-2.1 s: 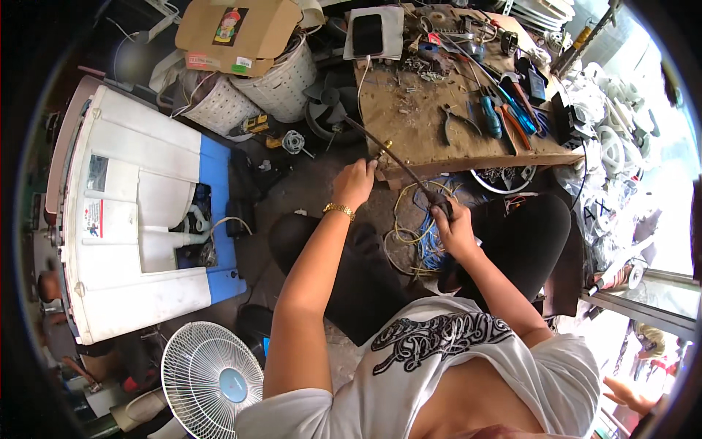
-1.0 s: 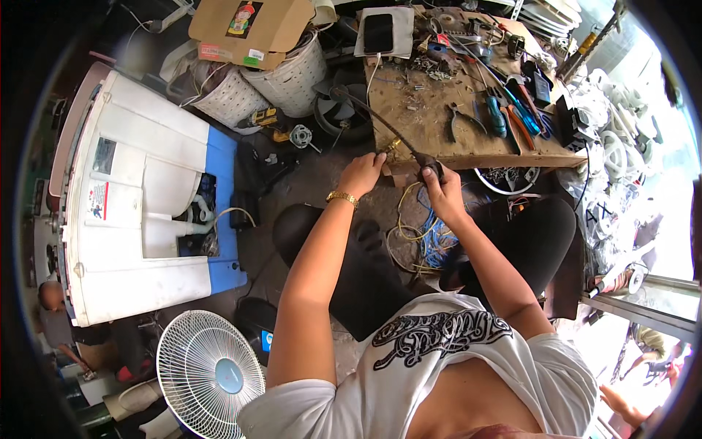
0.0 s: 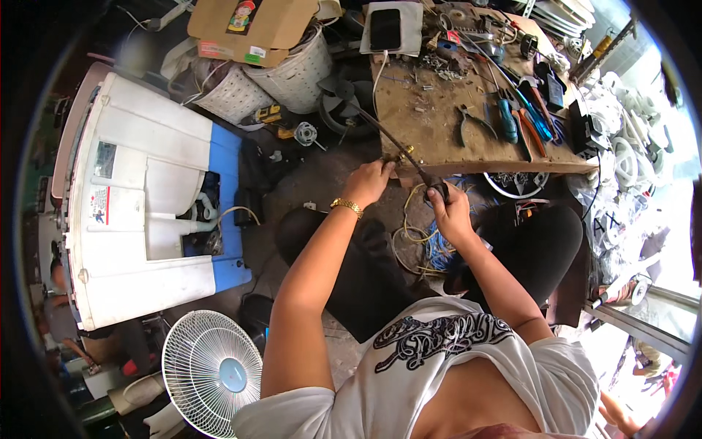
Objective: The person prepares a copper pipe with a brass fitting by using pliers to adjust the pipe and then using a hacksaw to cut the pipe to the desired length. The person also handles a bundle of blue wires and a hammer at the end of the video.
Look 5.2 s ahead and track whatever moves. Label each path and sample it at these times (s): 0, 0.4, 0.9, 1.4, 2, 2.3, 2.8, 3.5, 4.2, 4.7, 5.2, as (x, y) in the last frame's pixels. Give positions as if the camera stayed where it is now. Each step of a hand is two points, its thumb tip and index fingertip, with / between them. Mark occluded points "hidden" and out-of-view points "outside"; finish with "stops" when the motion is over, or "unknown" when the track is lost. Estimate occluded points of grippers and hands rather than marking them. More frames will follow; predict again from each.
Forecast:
copper pipe with brass fitting: (395, 160) (389, 156) (384, 123) (425, 114) (432, 98) (413, 118) (406, 139) (381, 156) (378, 139) (353, 144) (329, 204)
hacksaw: (397, 146) (393, 147) (485, 109) (491, 106) (493, 102) (488, 106) (499, 112) (496, 117) (468, 102) (460, 107) (460, 107)
red-handled hammer: (540, 108) (540, 108) (540, 108) (540, 108) (540, 108) (540, 108) (540, 108) (540, 108) (540, 108) (537, 98) (522, 71)
left hand: (392, 165)/(381, 174) (386, 161)/(377, 169) (386, 133)/(375, 124) (420, 123)/(432, 91) (435, 104)/(431, 91) (412, 127)/(409, 120) (400, 146)/(402, 134) (382, 166)/(374, 171) (373, 144)/(377, 151) (367, 134)/(379, 137) (327, 211)/(332, 209)
right hand: (427, 193)/(430, 190) (424, 199)/(425, 191) (507, 169)/(509, 165) (502, 155)/(510, 144) (515, 161)/(517, 143) (518, 167)/(524, 142) (517, 163)/(531, 145) (505, 184)/(513, 172) (479, 161)/(479, 140) (523, 111)/(540, 99) (521, 86)/(518, 88)

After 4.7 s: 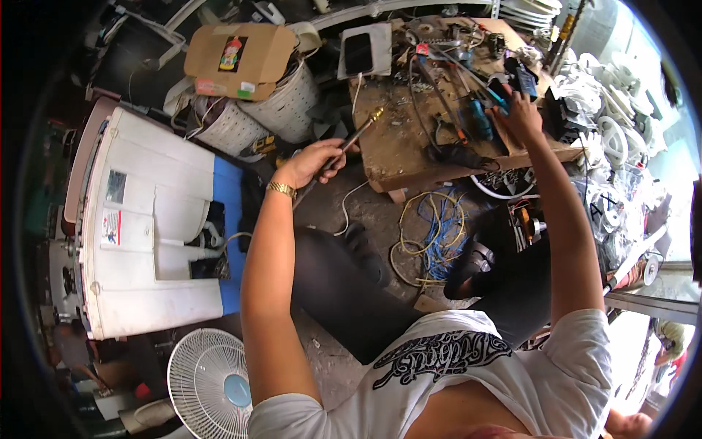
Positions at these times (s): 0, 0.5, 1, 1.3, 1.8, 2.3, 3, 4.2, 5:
copper pipe with brass fitting: (332, 160) (326, 223) (361, 244) (360, 247) (359, 243) (354, 244) (358, 239) (335, 173) (350, 141)
red-handled hammer: (508, 93) (486, 70) (376, 222) (368, 210) (379, 228) (368, 224) (376, 230) (424, 246) (424, 246)
left hand: (343, 150)/(356, 152) (323, 230)/(329, 229) (359, 245)/(358, 250) (357, 250)/(356, 259) (359, 244)/(355, 256) (354, 243)/(351, 256) (354, 243)/(351, 257) (341, 183)/(329, 179) (351, 153)/(350, 156)
right hand: (497, 109)/(512, 94) (489, 84)/(488, 88) (382, 234)/(387, 232) (364, 220)/(366, 216) (383, 236)/(387, 235) (372, 226)/(376, 223) (384, 237)/(386, 233) (427, 140)/(422, 151) (483, 128)/(488, 122)

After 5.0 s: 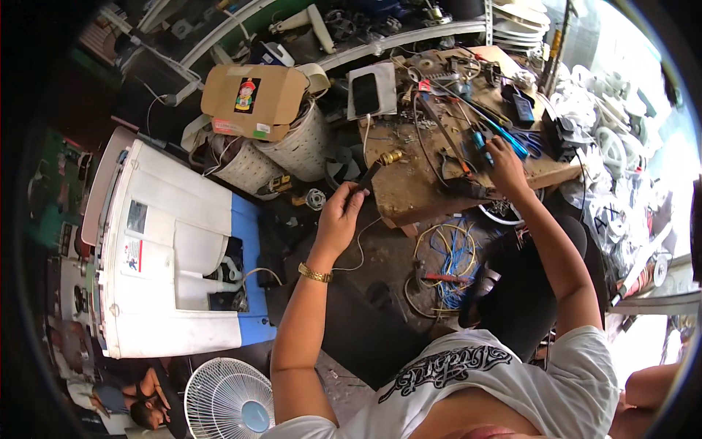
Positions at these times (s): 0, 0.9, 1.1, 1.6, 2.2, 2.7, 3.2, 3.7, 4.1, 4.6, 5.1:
copper pipe with brass fitting: (362, 182) (332, 187) (344, 173) (325, 181) (333, 155) (352, 161) (363, 163) (359, 163) (372, 168) (384, 172) (373, 146)
hacksaw: (441, 143) (441, 143) (441, 143) (441, 143) (438, 136) (479, 103) (480, 114) stops
dark-handled pliers: (446, 161) (446, 161) (446, 161) (446, 161) (446, 161) (446, 161) (448, 159) (432, 150) (435, 153) (438, 158) (422, 152)
left hand: (364, 194)/(363, 196) (332, 195)/(334, 197) (346, 176)/(346, 179) (327, 187)/(329, 190) (338, 161)/(346, 164) (354, 164)/(357, 175) (370, 163)/(364, 164) (356, 164)/(366, 182) (369, 170)/(374, 189) (384, 174)/(386, 191) (375, 146)/(381, 158)
right hand: (484, 158)/(488, 152) (637, 220)/(640, 203) (634, 219)/(638, 202) (632, 226)/(639, 210) (469, 205)/(468, 176) (504, 146)/(512, 126) (441, 187)/(450, 151) (453, 151)/(421, 144) (450, 169)/(427, 140) (453, 167)/(434, 148) (422, 167)/(421, 142)

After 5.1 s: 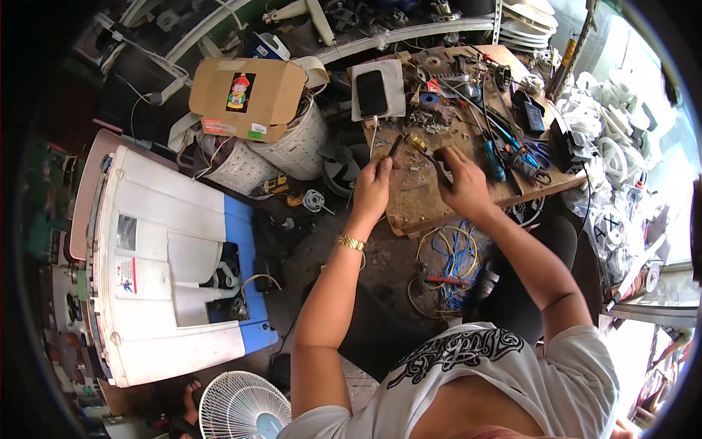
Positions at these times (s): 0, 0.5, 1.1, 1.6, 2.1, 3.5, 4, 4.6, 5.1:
copper pipe with brass fitting: (387, 160) (394, 193) (394, 176) (414, 205) (400, 213) (382, 211) (442, 157) (522, 215) (522, 213)
dark-handled pliers: (439, 168) (421, 164) (460, 160) (490, 204) (477, 235) (465, 212) (461, 167) stops
left hand: (390, 161)/(394, 172) (393, 165)/(395, 165) (401, 180)/(409, 180) (423, 210)/(425, 210) (409, 215)/(404, 201) (346, 178)/(357, 186) (379, 168)/(376, 166) (500, 217)/(482, 222) (496, 215)/(478, 219)
right hand: (440, 185)/(439, 159) (423, 181)/(421, 151) (470, 180)/(456, 157) (500, 230)/(482, 203) (489, 270)/(465, 251) (464, 233)/(467, 207) (492, 164)/(497, 160) (545, 217)/(555, 219) (540, 218)/(548, 218)

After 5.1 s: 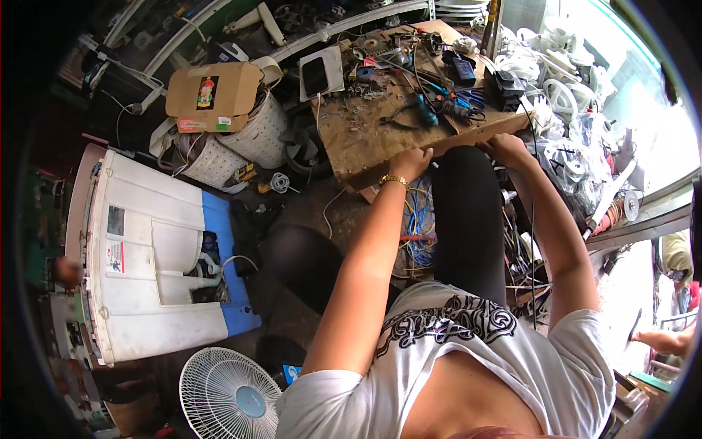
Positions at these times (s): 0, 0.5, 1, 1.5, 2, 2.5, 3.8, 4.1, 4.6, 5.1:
copper pipe with brass fitting: (458, 146) (460, 147) hidden hidden hidden (448, 138) (464, 153) (458, 151) (447, 146) (417, 108)
left hand: (431, 151)/(419, 160) (432, 151)/(420, 162) (431, 151)/(419, 161) (426, 155)/(415, 165) (427, 158)/(414, 169) (436, 155)/(423, 168) (437, 171)/(433, 181) (431, 171)/(433, 183) (426, 166)/(428, 173) (391, 143)/(389, 154)
right hand: (477, 146)/(489, 149) (488, 148)/(491, 148) (481, 147)/(488, 145) (479, 153)/(487, 155) (489, 164)/(489, 160) (481, 144)/(485, 152) (491, 161)/(495, 167) (486, 164)/(487, 168) (479, 153)/(482, 157) (439, 137)/(435, 150)

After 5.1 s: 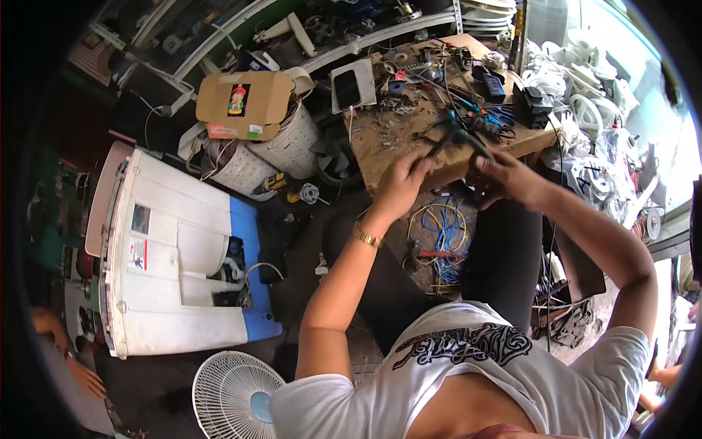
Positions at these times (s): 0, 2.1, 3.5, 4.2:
left hand: (429, 161)/(426, 172) (425, 189)/(423, 180) (360, 173)/(348, 162) (383, 164)/(366, 150)
right hand: (477, 158)/(471, 170) (648, 337)/(645, 329) (476, 122)/(474, 96) (425, 145)/(411, 136)

